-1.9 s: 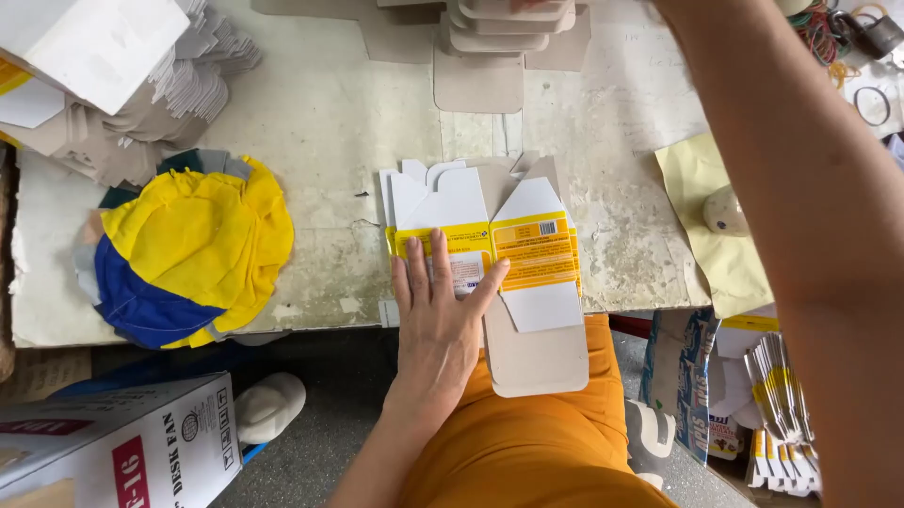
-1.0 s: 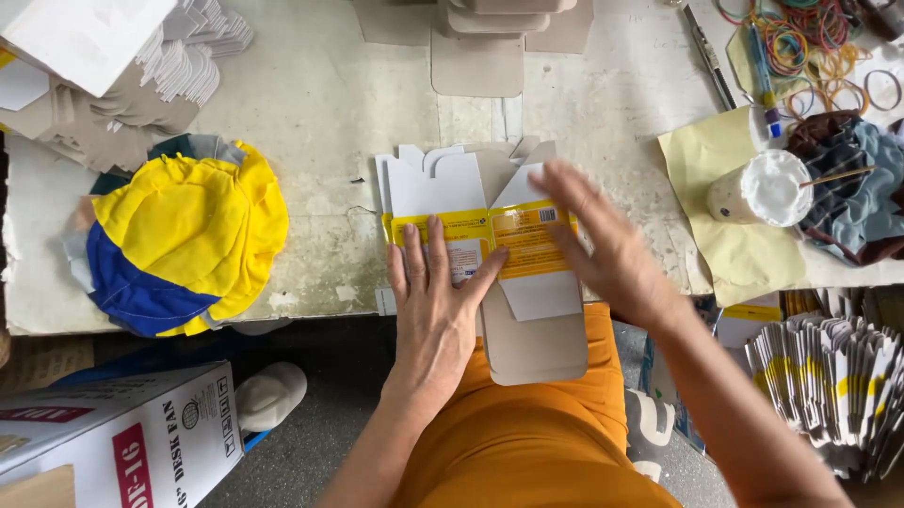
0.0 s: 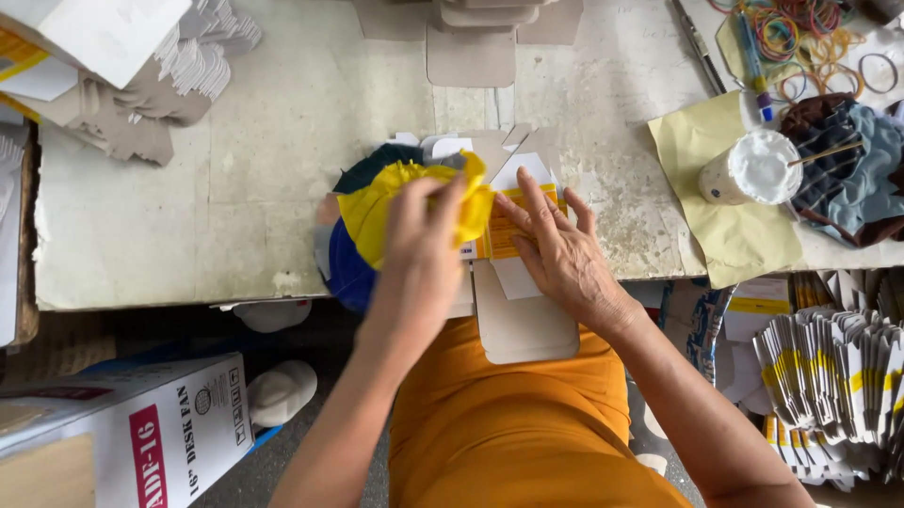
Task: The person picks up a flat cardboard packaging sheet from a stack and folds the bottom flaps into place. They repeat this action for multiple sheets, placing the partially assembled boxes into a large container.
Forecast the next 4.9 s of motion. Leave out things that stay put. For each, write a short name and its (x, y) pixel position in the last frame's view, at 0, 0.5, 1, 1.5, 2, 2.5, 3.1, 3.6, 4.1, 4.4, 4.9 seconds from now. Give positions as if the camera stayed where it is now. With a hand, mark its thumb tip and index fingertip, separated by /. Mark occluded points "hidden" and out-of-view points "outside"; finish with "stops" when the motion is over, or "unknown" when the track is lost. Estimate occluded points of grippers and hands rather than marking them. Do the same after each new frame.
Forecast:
yellow and blue cloth pad: (393, 226) (378, 300) (258, 235) stops
yellow-striped cardboard box blank: hidden hidden outside outside (461, 192) (462, 212) (491, 223) (494, 221) (517, 242) (522, 239) (515, 233)
left hand: (435, 231)/(437, 178) (428, 324)/(441, 282) (478, 243)/(486, 204) (505, 250)/(486, 198) (494, 255)/(479, 216) (465, 274)/(456, 268) (451, 254)/(440, 200) (461, 262)/(448, 212) (478, 283)/(472, 231) (484, 282)/(477, 227) (489, 275)/(476, 224)
right hand: (516, 241)/(506, 191) (514, 237)/(502, 188) (521, 225)/(514, 167) outside (572, 276)/(530, 189) (499, 253)/(501, 184) (523, 238)/(544, 162) (509, 253)/(518, 178) (768, 181)/(746, 150) (797, 176)/(769, 140) (537, 224)/(533, 189)

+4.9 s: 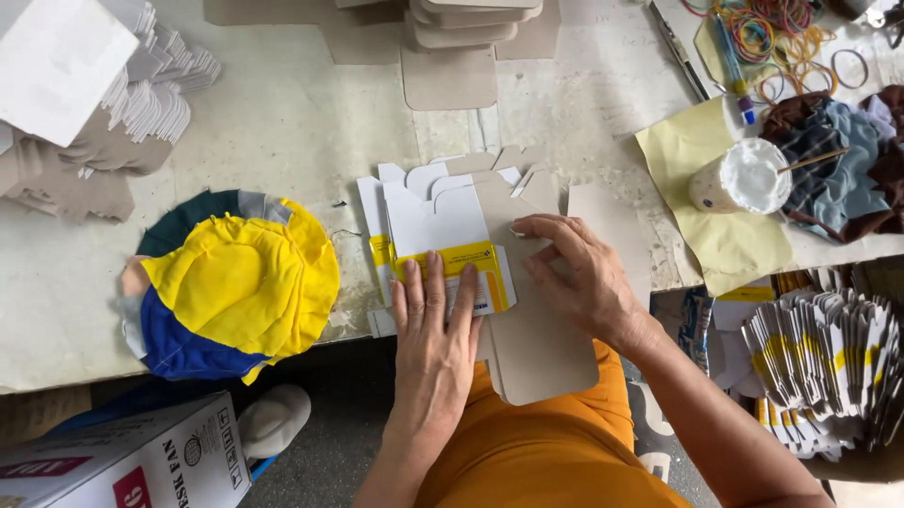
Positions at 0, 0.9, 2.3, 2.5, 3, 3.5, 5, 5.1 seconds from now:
yellow-striped cardboard box blank: (508, 275) (504, 279) (503, 277) (500, 279) (499, 280) (502, 278) (484, 280) (484, 280)
right hand: (530, 261)/(523, 226) (530, 273)/(503, 257) (537, 272)/(495, 254) (545, 299)/(506, 284) (544, 312)/(504, 290) (573, 322)/(537, 303) (516, 277)/(511, 221) (518, 275)/(513, 220)

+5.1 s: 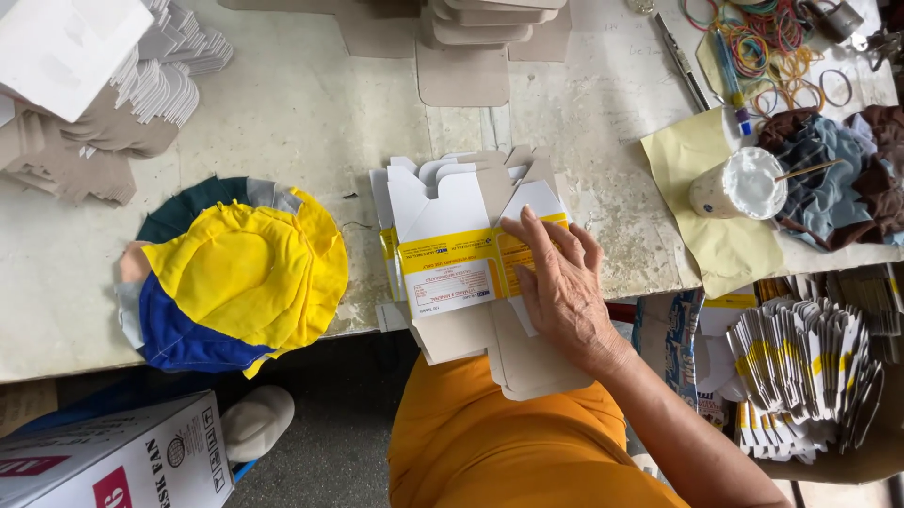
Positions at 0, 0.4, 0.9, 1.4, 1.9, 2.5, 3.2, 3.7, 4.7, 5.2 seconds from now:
yellow-striped cardboard box blank: (497, 271) (501, 272) (506, 260) (507, 266) (512, 287) (509, 285) (507, 283) (508, 281) (496, 300) (496, 300)
yellow-striped cardboard box blank: hidden hidden hidden hidden hidden hidden hidden hidden outside (492, 157)
right hand: (526, 269)/(528, 212) (528, 269)/(534, 210) (530, 267)/(528, 212) (544, 250)/(555, 164) (544, 281)/(562, 213) (536, 283)/(555, 215) (531, 282)/(546, 220) (526, 282)/(519, 224) (518, 9)/outside (646, 253)/(625, 171)

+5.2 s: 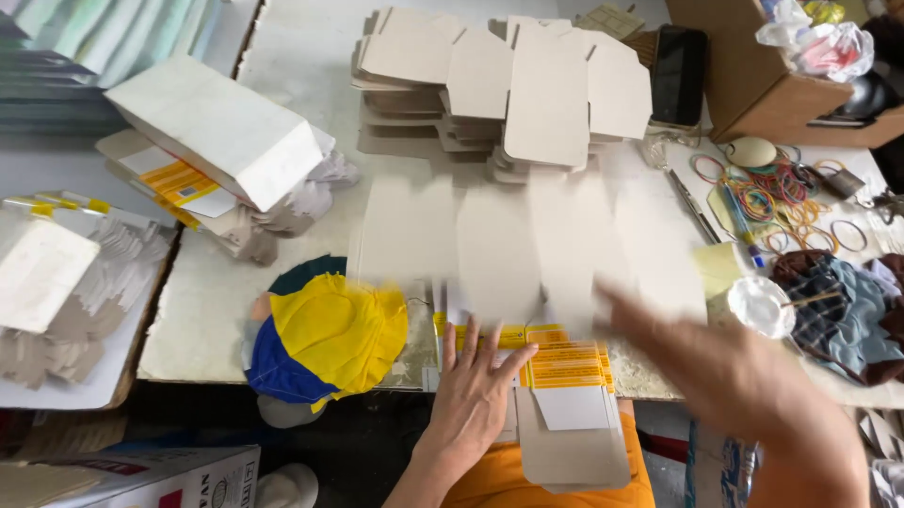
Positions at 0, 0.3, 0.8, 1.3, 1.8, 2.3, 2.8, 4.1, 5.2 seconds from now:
yellow-striped cardboard box blank: (530, 247) (524, 333) (527, 340) (544, 339) (550, 339) (551, 354) (550, 338) stops
left hand: (503, 369)/(530, 340) (507, 381)/(507, 360) (477, 368)/(456, 319) (520, 373)/(500, 323) (524, 375)/(514, 323) (519, 377)/(519, 328) (524, 367)/(517, 321) (526, 369)/(516, 322) (520, 368)/(509, 328)
right hand: (645, 326)/(623, 262) (558, 382)/(568, 305) (535, 377)/(555, 305) (540, 374)/(581, 295) (583, 366)/(619, 290) (800, 332)/(753, 303) (566, 331)/(552, 317) (567, 327)/(538, 310) (684, 340)/(727, 281)

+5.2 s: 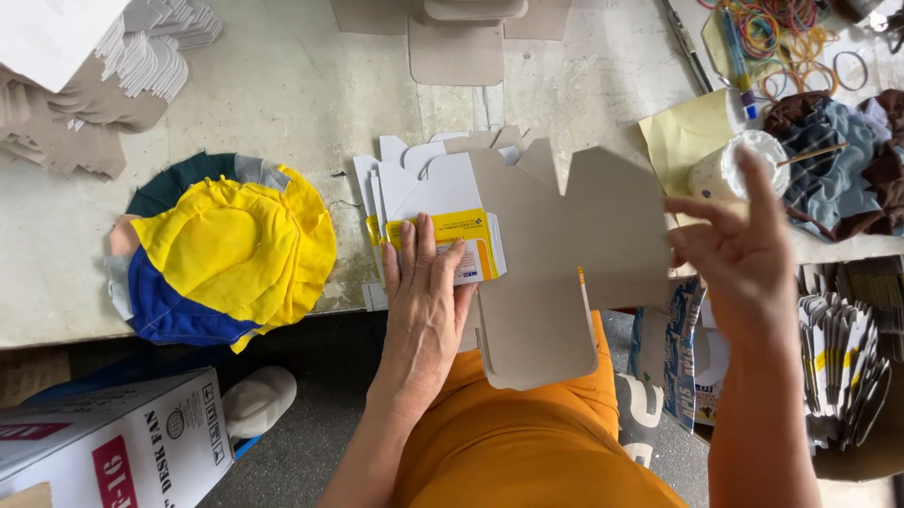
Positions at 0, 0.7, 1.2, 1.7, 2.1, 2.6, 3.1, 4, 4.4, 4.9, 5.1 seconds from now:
yellow-striped cardboard box blank: (506, 246) (492, 244) (489, 253) (489, 253) hidden hidden hidden hidden hidden hidden hidden
yellow-striped cardboard box blank: hidden hidden hidden hidden (470, 255) (470, 253) (497, 243) (504, 275) (507, 273) (504, 268) (504, 266)
left hand: (473, 284)/(455, 239) (473, 286)/(466, 234) (473, 286)/(491, 246) (460, 283)/(487, 245) (454, 309)/(454, 301) (410, 313)/(409, 272) (464, 279)/(440, 221) (473, 311)/(456, 256) (473, 306)/(452, 254) (483, 308)/(458, 253) (485, 309)/(460, 254)
right hand: (661, 233)/(720, 157) (523, 240)/(503, 179) unknown

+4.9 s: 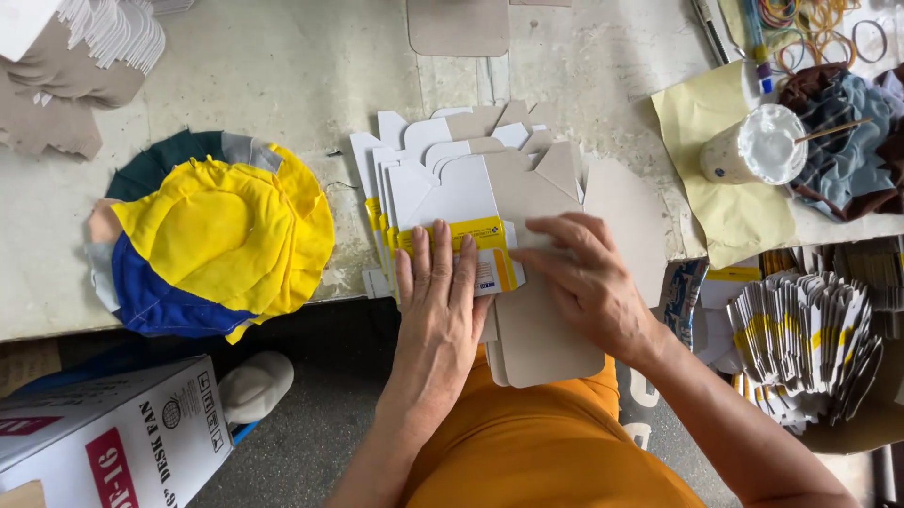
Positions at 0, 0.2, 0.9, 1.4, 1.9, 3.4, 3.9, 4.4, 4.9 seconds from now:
yellow and blue cloth pad: (213, 234) (213, 234) (213, 234) (213, 234) (213, 234) (424, 266) (181, 227) (199, 217) (199, 217)
yellow-striped cardboard box blank: (514, 257) (515, 255) (514, 258) (513, 256) (510, 254) (513, 247) (491, 247) stops
left hand: (491, 299)/(466, 241) (493, 300)/(468, 242) (493, 300)/(466, 245) (489, 296)/(463, 242) (485, 292)/(468, 255) (490, 308)/(492, 255) (305, 253)/(330, 191) (518, 269)/(472, 189) (517, 271)/(499, 212)
right hand: (547, 265)/(519, 249) (555, 257)/(521, 241) (549, 278)/(517, 268) (610, 298)/(581, 279) (609, 243)/(679, 132) (521, 242)/(536, 175) (513, 233)/(554, 163) (531, 147)/(540, 42) outside

